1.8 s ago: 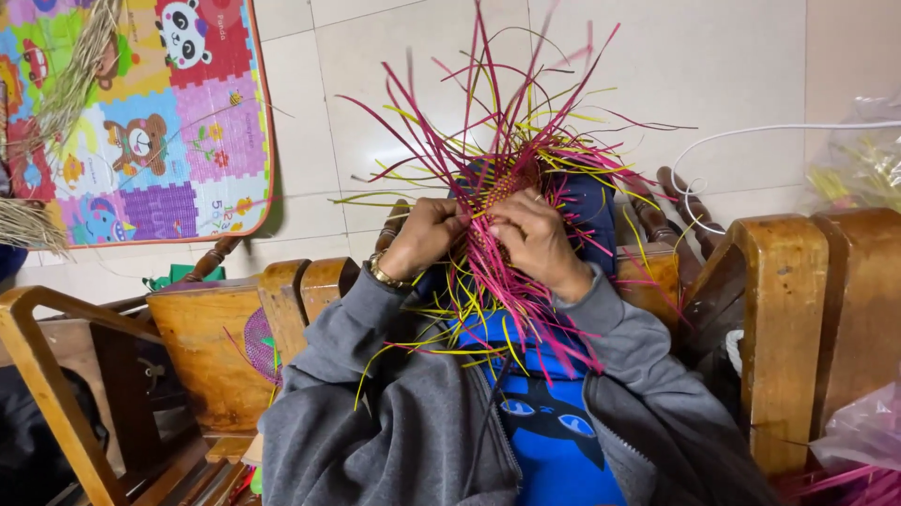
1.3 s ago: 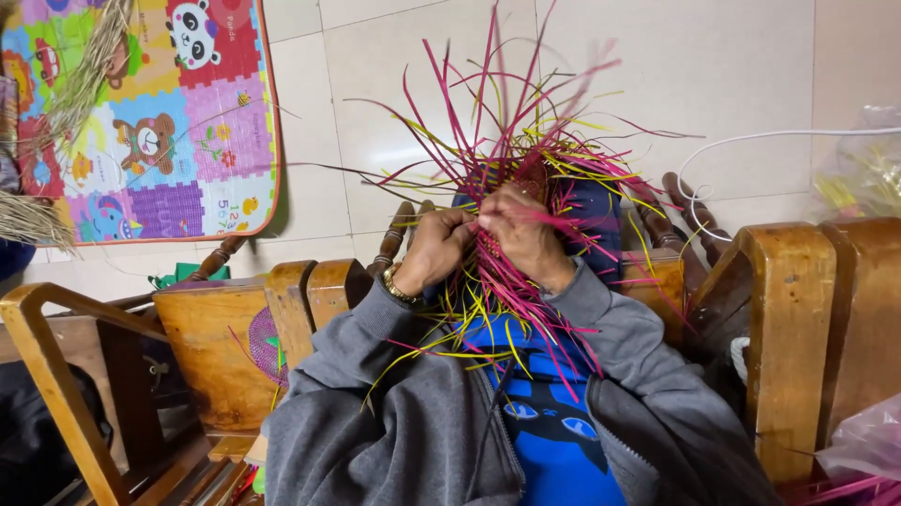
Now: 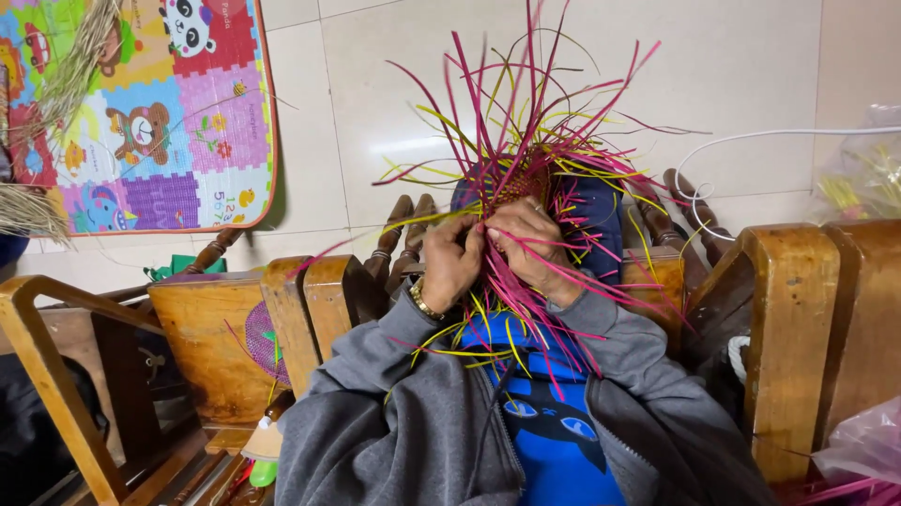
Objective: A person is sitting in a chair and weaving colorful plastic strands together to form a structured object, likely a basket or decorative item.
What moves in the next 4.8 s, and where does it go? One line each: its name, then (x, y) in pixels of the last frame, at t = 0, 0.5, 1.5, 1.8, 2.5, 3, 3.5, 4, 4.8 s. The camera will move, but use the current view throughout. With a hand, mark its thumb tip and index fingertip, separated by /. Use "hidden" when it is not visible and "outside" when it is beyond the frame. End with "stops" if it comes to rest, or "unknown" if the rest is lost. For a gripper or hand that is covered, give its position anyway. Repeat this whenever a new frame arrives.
left hand: (478, 223)/(484, 217) (475, 227)/(483, 219) (479, 212)/(487, 217) (485, 214)/(489, 212) (490, 207)/(496, 215) (490, 218)/(491, 210) (495, 219)/(497, 220) (495, 226)/(504, 216) (481, 216)/(485, 220)
right hand: (493, 224)/(486, 226) (482, 222)/(485, 221) (497, 234)/(489, 230) (491, 208)/(490, 216) (497, 222)/(497, 220) (490, 213)/(487, 217) (502, 234)/(492, 244) (506, 221)/(500, 213) (490, 211)/(482, 203)

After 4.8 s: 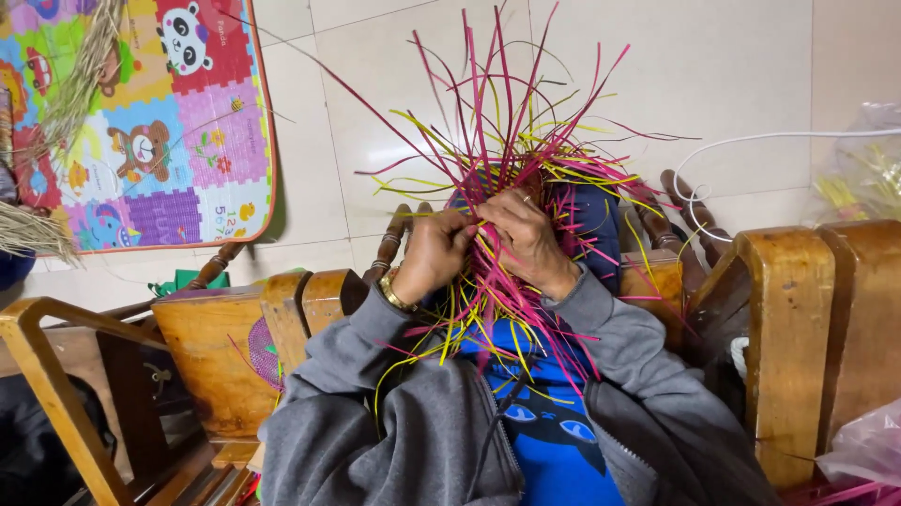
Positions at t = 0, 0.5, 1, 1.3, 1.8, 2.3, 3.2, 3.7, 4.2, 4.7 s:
left hand: (475, 227)/(480, 230) (488, 228)/(494, 222) (483, 232)/(486, 222) (484, 227)/(493, 216) (490, 224)/(490, 223) (491, 221)/(492, 234) (482, 204)/(484, 217) (471, 221)/(482, 225) (474, 225)/(486, 222) (483, 218)/(489, 209)
right hand: (483, 223)/(475, 216) (489, 225)/(483, 221) (487, 226)/(487, 225) (490, 215)/(490, 210) (495, 220)/(486, 222) (492, 244)/(490, 250) (475, 229)/(474, 233) (485, 228)/(472, 217) (479, 225)/(477, 218) (487, 214)/(484, 216)

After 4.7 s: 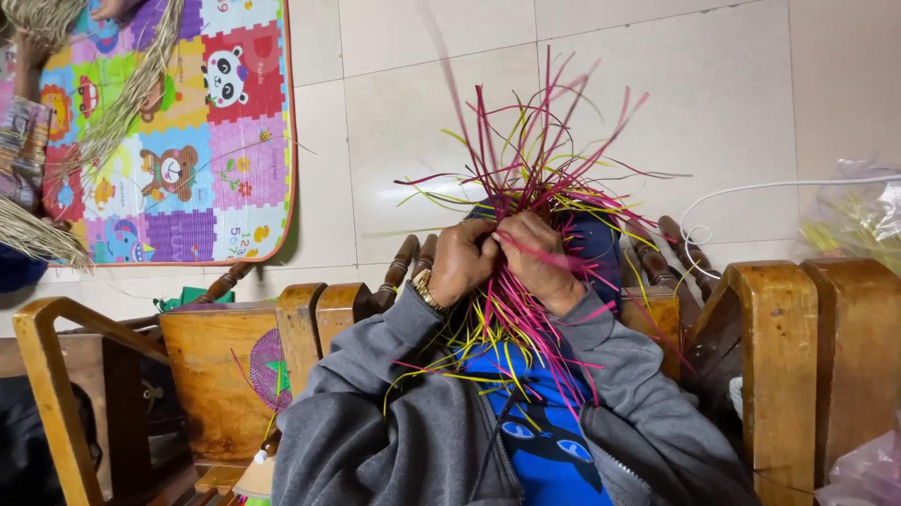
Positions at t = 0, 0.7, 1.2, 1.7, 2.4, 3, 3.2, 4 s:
left hand: (493, 236)/(499, 229) (503, 241)/(499, 243) (494, 236)/(505, 236) (497, 232)/(500, 232) (500, 236)/(502, 229) (502, 236)/(506, 224) (496, 216)/(489, 234) (483, 233)/(489, 239)
right hand: (498, 230)/(495, 232) (511, 228)/(504, 224) (501, 231)/(499, 228) (503, 226)/(505, 225) (510, 236)/(507, 233) (517, 233)/(514, 232) (479, 256)/(472, 265) (501, 233)/(499, 223)

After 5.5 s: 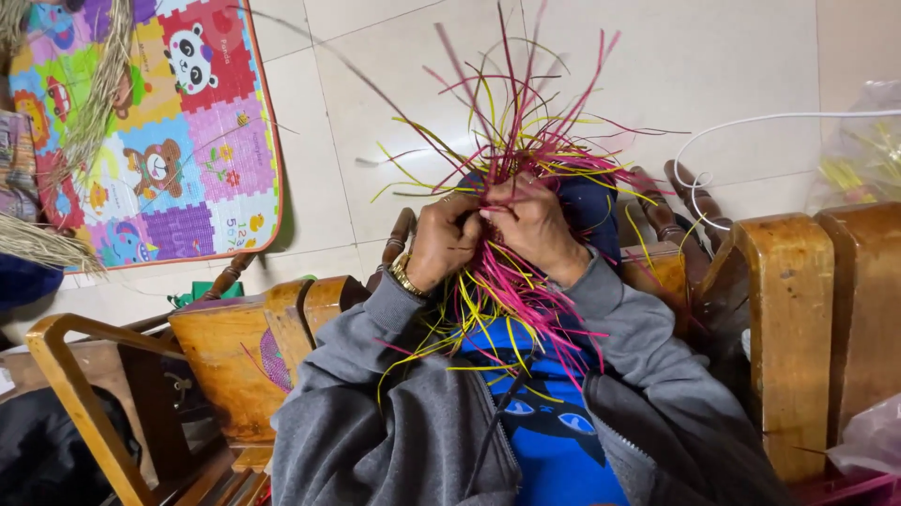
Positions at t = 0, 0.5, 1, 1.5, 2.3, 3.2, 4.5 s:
left hand: (478, 214)/(487, 207) (489, 215)/(493, 210) (486, 211)/(489, 212) (487, 208)/(493, 210) (488, 190)/(480, 207) (462, 213)/(472, 202) (476, 213)/(486, 209)
right hand: (483, 205)/(485, 203) (490, 204)/(486, 208) (501, 208)/(497, 213) (489, 214)/(489, 212) (450, 248)/(450, 250) (488, 201)/(488, 204) (480, 208)/(482, 206)

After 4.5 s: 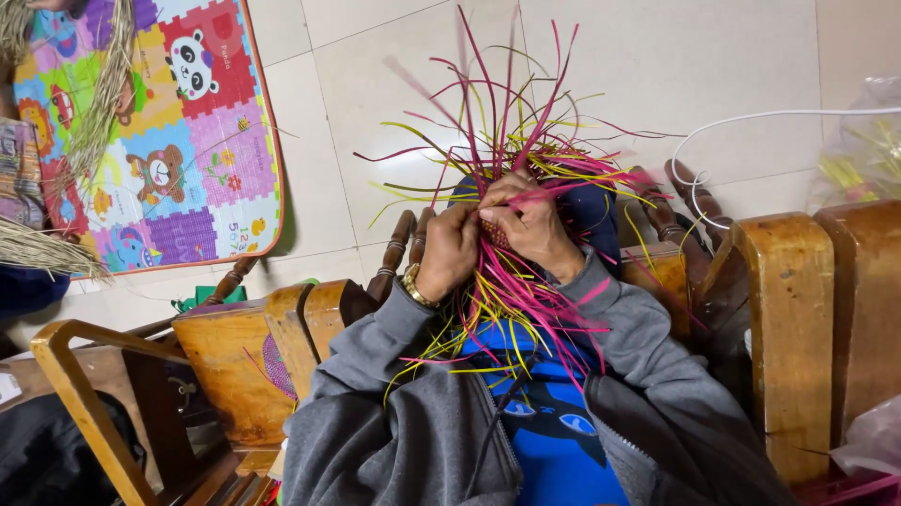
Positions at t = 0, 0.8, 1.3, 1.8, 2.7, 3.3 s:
right hand: (478, 209)/(480, 207) (485, 197)/(480, 201) (488, 216)/(479, 221) (483, 207)/(488, 209) (496, 220)/(494, 222) (492, 201)/(494, 199)

